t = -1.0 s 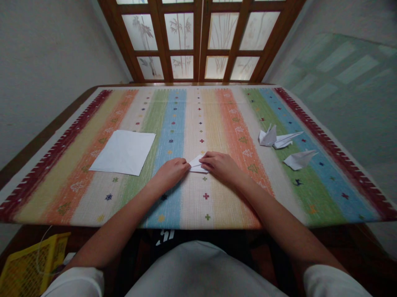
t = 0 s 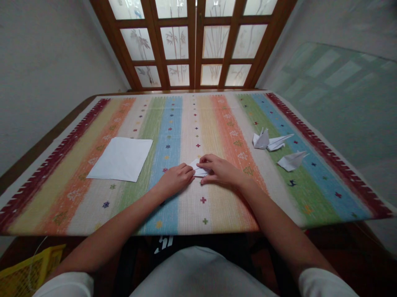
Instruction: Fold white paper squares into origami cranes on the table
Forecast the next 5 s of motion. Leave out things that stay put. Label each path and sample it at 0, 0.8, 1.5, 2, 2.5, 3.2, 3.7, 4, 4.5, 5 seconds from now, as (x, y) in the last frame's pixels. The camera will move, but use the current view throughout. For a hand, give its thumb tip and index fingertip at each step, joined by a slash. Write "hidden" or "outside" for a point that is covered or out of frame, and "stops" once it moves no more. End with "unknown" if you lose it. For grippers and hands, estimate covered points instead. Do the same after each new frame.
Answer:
partly folded white origami paper: (198, 168) (197, 169) (200, 175) stops
left hand: (193, 177)/(193, 176) (192, 170)/(194, 162) (192, 175)/(193, 173) (194, 178)/(197, 179) (191, 173)/(194, 168) (189, 177)/(192, 177) (188, 178)/(190, 179) (188, 180)/(188, 184) (192, 182)/(188, 183) (190, 178)/(192, 179)
right hand: (199, 181)/(194, 169) (202, 169)/(195, 155) (201, 171)/(195, 165) (203, 177)/(200, 177) (202, 168)/(197, 166) (204, 173)/(203, 176) (205, 173)/(203, 179) (203, 182)/(203, 185) (203, 183)/(204, 184) (203, 175)/(199, 173)

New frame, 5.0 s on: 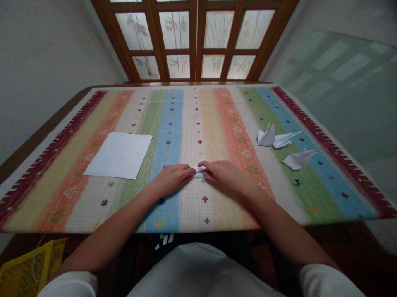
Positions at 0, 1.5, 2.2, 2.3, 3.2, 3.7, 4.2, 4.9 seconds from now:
partly folded white origami paper: (199, 172) (205, 170) (203, 163) (196, 159) (195, 153) (197, 152) (196, 156) (195, 160)
left hand: (192, 176)/(193, 176) (204, 179)/(200, 179) (198, 166)/(193, 168) (192, 158)/(189, 161) (192, 160)/(190, 157) (191, 161)/(190, 154) (194, 163)/(195, 157) (196, 160)/(198, 162)
right hand: (205, 173)/(200, 171) (206, 175)/(203, 171) (217, 157)/(215, 155) (217, 158)/(215, 155) (201, 155)/(198, 159) (198, 157)/(202, 157) (196, 157)/(201, 158) (196, 158)/(198, 161)

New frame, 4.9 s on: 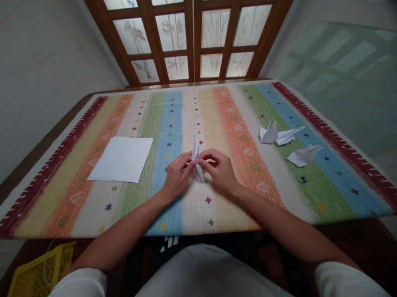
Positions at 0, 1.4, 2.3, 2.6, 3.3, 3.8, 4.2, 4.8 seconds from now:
left hand: (197, 162)/(199, 163) (194, 161)/(191, 155) (195, 162)/(194, 157) (195, 161)/(196, 160) (194, 160)/(194, 160) (193, 159)/(186, 161) (191, 159)/(182, 158) (193, 161)/(185, 156)

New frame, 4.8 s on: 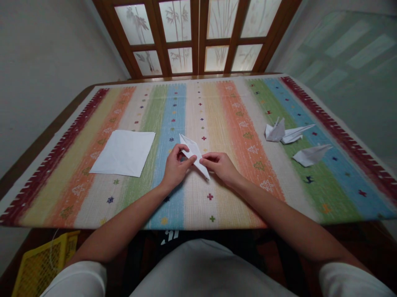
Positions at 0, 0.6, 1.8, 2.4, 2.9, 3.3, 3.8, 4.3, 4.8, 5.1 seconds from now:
partly folded white origami paper: (195, 154) (191, 154) (188, 158) (192, 158) (197, 160) (191, 157) (197, 166) (200, 165) (202, 164) (199, 162)
left hand: (196, 157)/(188, 152) (192, 153)/(191, 151) (192, 154)/(191, 148) (194, 155)/(194, 149) (196, 157)/(199, 152) (189, 152)/(190, 146) (197, 168)/(204, 157) (197, 165)/(202, 156) (200, 165)/(193, 162) (198, 164)/(195, 162)
right hand: (197, 161)/(198, 163) (195, 165)/(203, 163) (196, 181)/(189, 169) (195, 172)/(192, 169) (194, 171)/(191, 171) (194, 177)/(189, 175) (203, 166)/(198, 163) (206, 163)/(200, 162) (203, 159)/(201, 161) (201, 162)/(201, 163)

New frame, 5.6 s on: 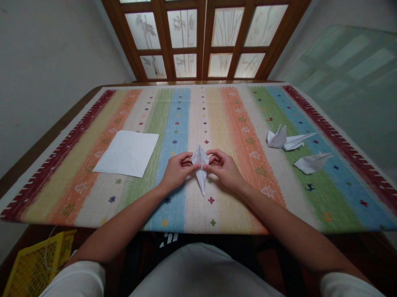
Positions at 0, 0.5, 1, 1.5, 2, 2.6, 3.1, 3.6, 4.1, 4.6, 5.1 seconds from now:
partly folded white origami paper: (200, 166) (202, 164) (199, 164) (200, 159) stops
left hand: (203, 167)/(198, 157) (202, 163)/(193, 166) (200, 161)/(197, 161) (198, 161)/(194, 157) (201, 164)/(198, 162) (200, 162)/(199, 158) (201, 162)/(194, 157) (203, 165)/(193, 164) (204, 166)/(192, 167) (205, 167)/(193, 168) (203, 168)/(197, 169)
right hand: (202, 167)/(205, 157) (200, 165)/(208, 161) (206, 169)/(193, 164) (206, 164)/(201, 165) (203, 163)/(206, 157) (199, 167)/(204, 159) (201, 164)/(212, 160) (201, 162)/(202, 161) stops

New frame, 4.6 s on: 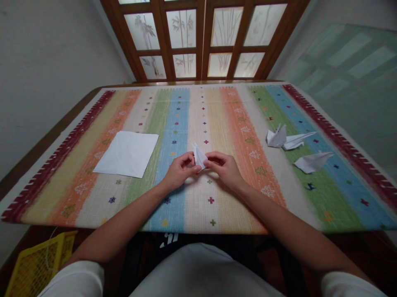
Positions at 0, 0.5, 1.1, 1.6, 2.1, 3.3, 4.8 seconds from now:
partly folded white origami paper: (200, 158) (200, 157) (200, 158) (201, 161) (200, 162) (202, 165) (198, 167)
left hand: (205, 167)/(192, 168) (203, 168)/(196, 169) (199, 164)/(191, 155) (200, 167)/(195, 155) (206, 170)/(200, 157) (197, 159)/(195, 156) (205, 170)/(205, 164)

